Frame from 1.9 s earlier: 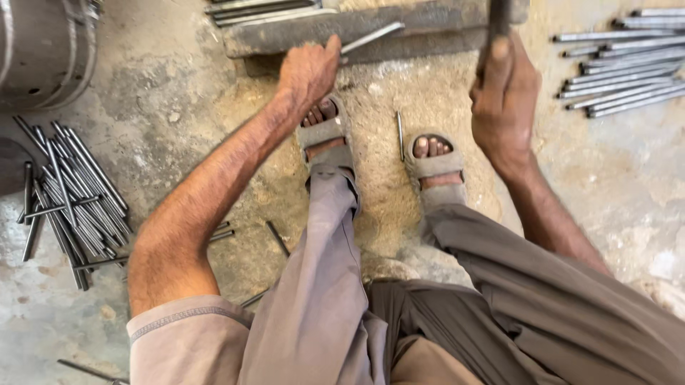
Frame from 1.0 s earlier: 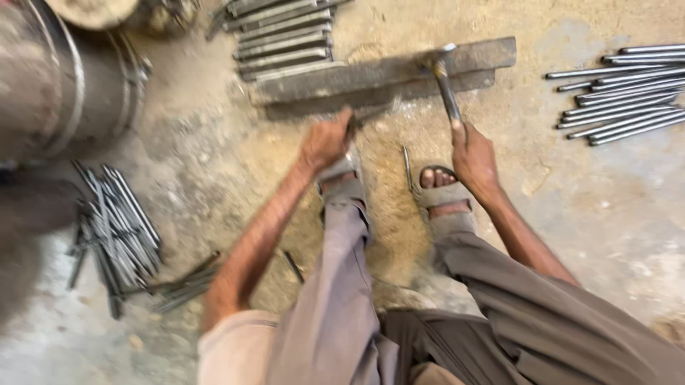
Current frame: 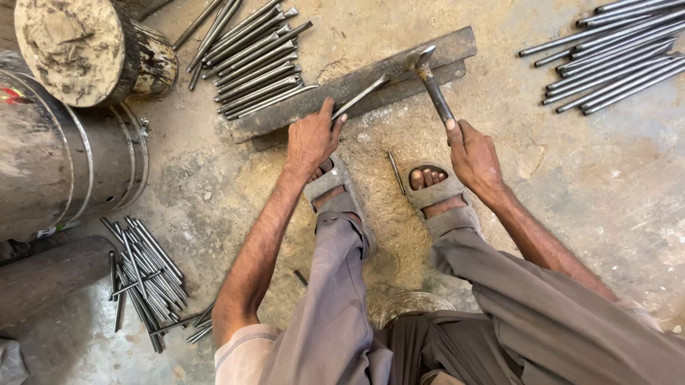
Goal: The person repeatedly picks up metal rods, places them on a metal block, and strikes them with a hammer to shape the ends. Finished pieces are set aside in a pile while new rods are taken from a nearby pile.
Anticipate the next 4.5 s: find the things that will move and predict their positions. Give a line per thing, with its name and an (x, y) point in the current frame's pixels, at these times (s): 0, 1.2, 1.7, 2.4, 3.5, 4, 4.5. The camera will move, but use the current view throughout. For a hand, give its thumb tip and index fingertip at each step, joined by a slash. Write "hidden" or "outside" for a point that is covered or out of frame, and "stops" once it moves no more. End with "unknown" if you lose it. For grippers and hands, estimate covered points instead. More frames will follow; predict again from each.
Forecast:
hammer: (433, 91) (422, 82) (427, 78) (448, 72) (409, 90) (414, 88) (427, 80)
steel rod: (354, 101) (360, 94) (360, 91) (360, 92) (351, 159) (269, 77) (253, 103)
left hand: (343, 119)/(331, 107) (342, 114)/(332, 118) (339, 109)/(332, 114) (340, 106)/(331, 109) (340, 152)/(334, 152) (274, 95)/(259, 92) (220, 160)/(204, 157)
right hand: (450, 123)/(452, 143) (446, 114)/(448, 133) (450, 112)/(451, 130) (449, 104)/(453, 106) (424, 116)/(433, 126) (427, 116)/(435, 129) (445, 112)/(453, 128)

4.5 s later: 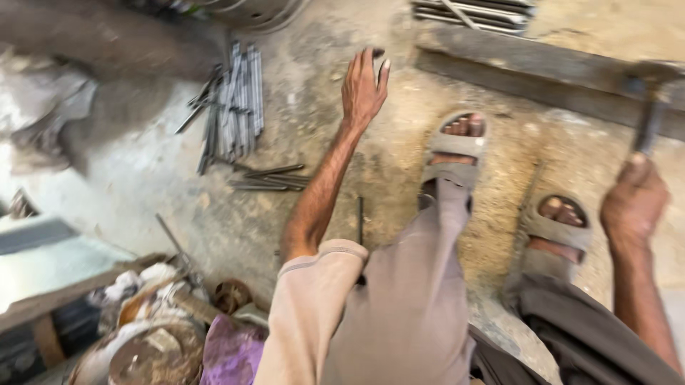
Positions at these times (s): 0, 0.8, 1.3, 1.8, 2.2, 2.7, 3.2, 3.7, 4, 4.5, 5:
hammer: (650, 115) hidden hidden hidden (669, 122) outside (661, 137) (662, 136) (667, 139) outside outside
steel rod: (258, 91) (258, 91) (269, 92) (269, 88) (401, 58) (574, 99) (573, 84) (579, 77) (584, 78) (574, 82) (576, 80)
left hand: (382, 49)/(369, 34) (271, 130)/(246, 121) (276, 130)/(255, 122) (285, 125)/(272, 130) (375, 114)/(380, 113) (489, 118)/(488, 118) (520, 95)/(496, 88) (521, 84)/(524, 73) (536, 83)/(529, 75) (538, 87)/(520, 84) (539, 87)/(520, 82)
right hand: (638, 161)/(622, 182) (632, 174)/(622, 190) (629, 173)/(617, 192) (631, 175)/(616, 197) (660, 167)/(632, 197) outside/(648, 220) (654, 178)/(632, 200) (657, 177)/(624, 201) (656, 183)/(625, 207) outside outside

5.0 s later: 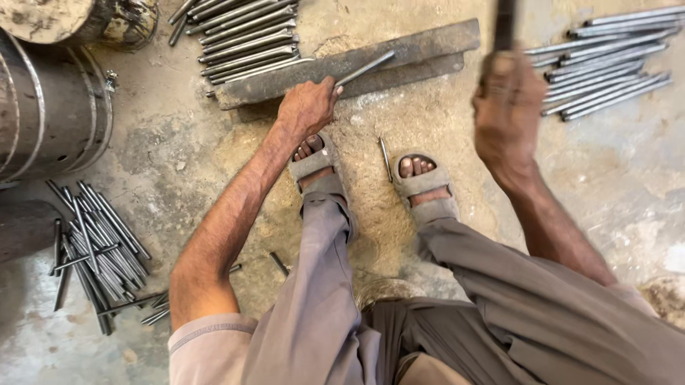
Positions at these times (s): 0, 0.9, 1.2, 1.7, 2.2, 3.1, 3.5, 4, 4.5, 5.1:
hammer: (505, 24) (436, 74) (434, 81) (500, 33) (490, 49) (472, 57) (430, 76) (429, 85) (426, 77) (465, 54)
steel rod: (358, 73) (357, 76) (358, 77) (358, 73) (359, 73) (361, 77) (360, 76) (345, 143) (357, 77) (360, 76)
left hand: (339, 89)/(326, 92) (343, 96)/(332, 88) (341, 95)/(329, 88) (335, 89)/(323, 92) (335, 84)/(322, 88) (332, 89)/(324, 92) (341, 106)/(329, 109) (345, 133)/(337, 129) (339, 97)/(324, 101) (340, 89)/(324, 92)
right hand: (495, 82)/(480, 90) (449, 109)/(448, 125) (448, 115)/(447, 136) (502, 78)/(488, 100) (481, 90)/(472, 102) (463, 99)/(462, 105) (446, 111)/(448, 124) (440, 117)/(444, 130) (444, 113)/(445, 127) (456, 99)/(449, 104)

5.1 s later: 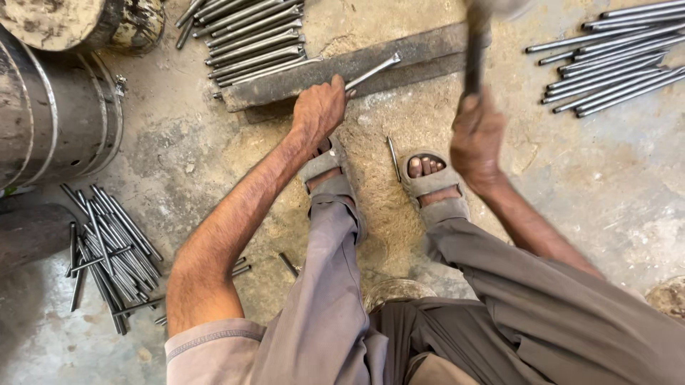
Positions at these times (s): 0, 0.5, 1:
hammer: (475, 51) (428, 85) (429, 91)
steel rod: (367, 75) (363, 76) (354, 143)
left hand: (347, 89)/(331, 92) (348, 89)/(332, 93) (351, 135)/(343, 137)
right hand: (466, 97)/(458, 102) (449, 116)/(453, 120) (442, 121)/(446, 132)

